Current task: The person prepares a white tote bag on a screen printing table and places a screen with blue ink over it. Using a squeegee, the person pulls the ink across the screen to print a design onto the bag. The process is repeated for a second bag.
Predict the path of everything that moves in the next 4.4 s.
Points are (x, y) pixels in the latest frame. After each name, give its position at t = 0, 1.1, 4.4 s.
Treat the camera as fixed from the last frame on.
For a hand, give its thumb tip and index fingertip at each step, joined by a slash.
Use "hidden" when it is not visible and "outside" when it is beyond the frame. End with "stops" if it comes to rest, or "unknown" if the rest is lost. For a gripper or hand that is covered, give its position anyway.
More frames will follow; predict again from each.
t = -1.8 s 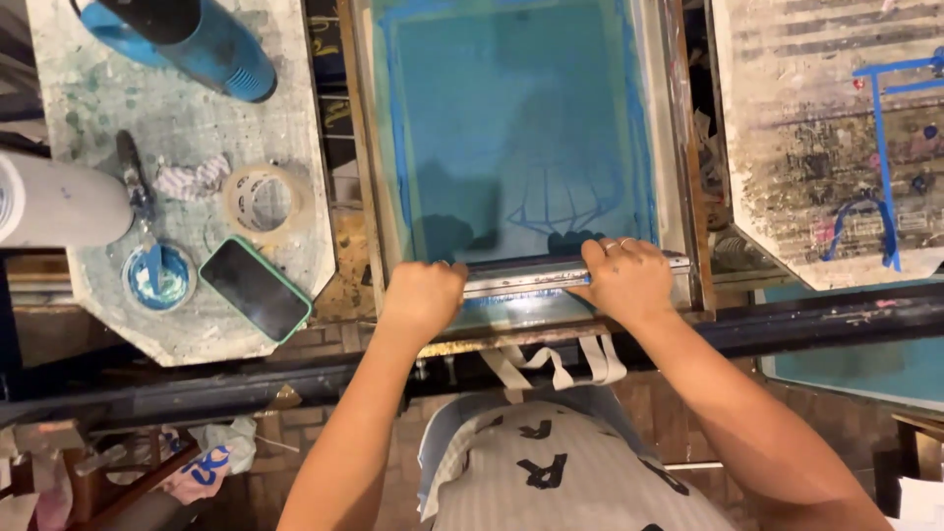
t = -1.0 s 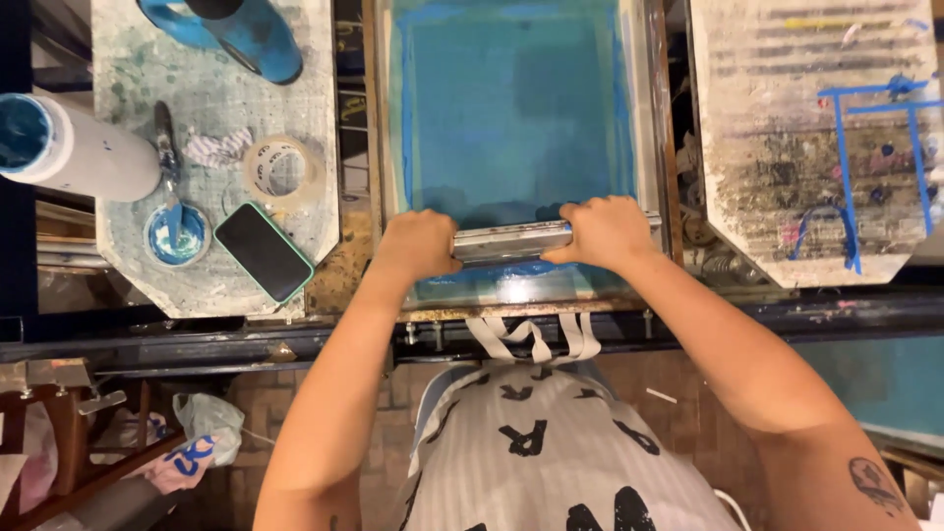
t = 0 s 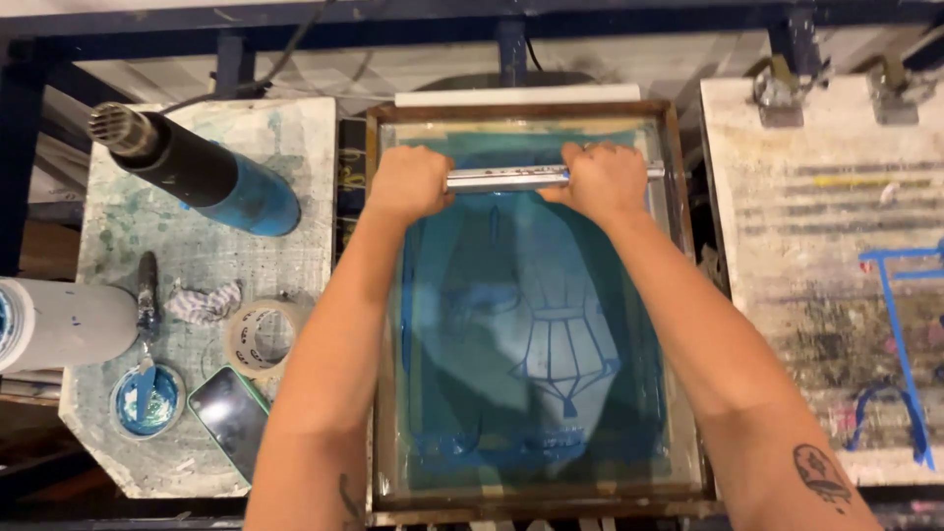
metal-handled squeegee: (524, 178) (539, 459) outside
left hand: (448, 196)/(438, 185) (447, 468)/(441, 459) outside/(855, 504)
right hand: (541, 201)/(579, 174) (562, 473)/(599, 456) outside

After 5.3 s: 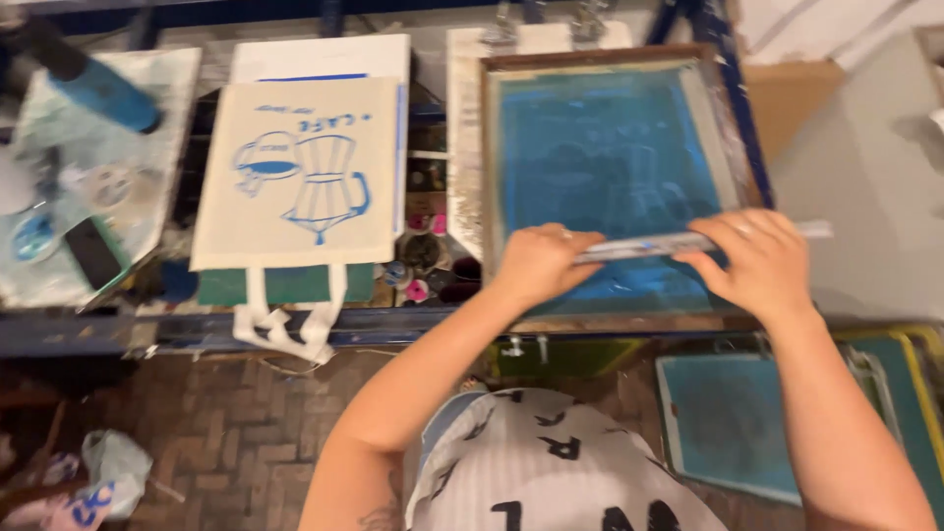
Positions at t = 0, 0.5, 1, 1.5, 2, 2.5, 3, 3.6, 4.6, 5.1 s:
metal-handled squeegee: (671, 246) (644, 274) (641, 269) (627, 221) (604, 96) (618, 52) (647, 84) (606, 101) (620, 212) (640, 271)
left hand: (598, 264)/(604, 238) (473, 290)/(467, 278) (492, 282)/(487, 282) (488, 284)/(486, 292) (480, 296)/(478, 307) (479, 286)/(478, 303) stops
right hand: (674, 249)/(694, 228) (649, 278)/(659, 258) (651, 278)/(660, 256) (638, 227)/(645, 205) (605, 93)/(611, 74) (620, 51)/(635, 37) (649, 13)/(653, 46) (605, 110)/(609, 112) (626, 225)/(634, 202) (651, 270)/(670, 269)

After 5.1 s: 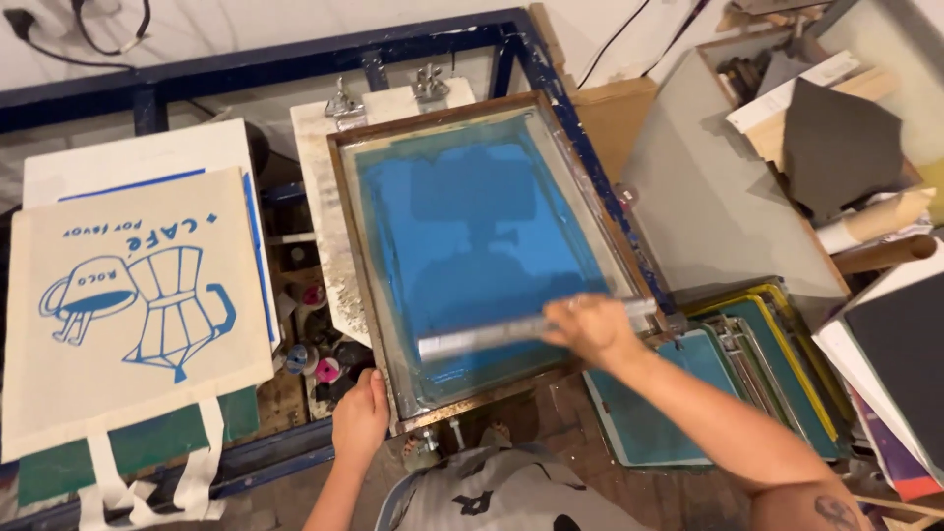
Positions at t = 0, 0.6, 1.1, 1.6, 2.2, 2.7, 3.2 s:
metal-handled squeegee: (531, 327) (603, 209) (484, 224) (559, 201) (607, 225) (647, 220) (541, 171)
wood-framed printing screen with blue ink: (484, 254) (492, 253) (489, 254) (482, 260) (500, 248) (529, 235) (486, 234)
left hand: (377, 376)/(382, 387) (378, 373)/(382, 389) (376, 375)/(380, 393) (374, 372)/(378, 386) (377, 342)/(365, 339) (423, 333)/(410, 319) (254, 427)/(255, 409)
right hand: (541, 323)/(558, 319) (597, 201)/(619, 200) (488, 262)/(500, 233) (554, 195)/(558, 174) (608, 218)/(611, 208) (642, 203)/(636, 210) (473, 193)/(471, 181)

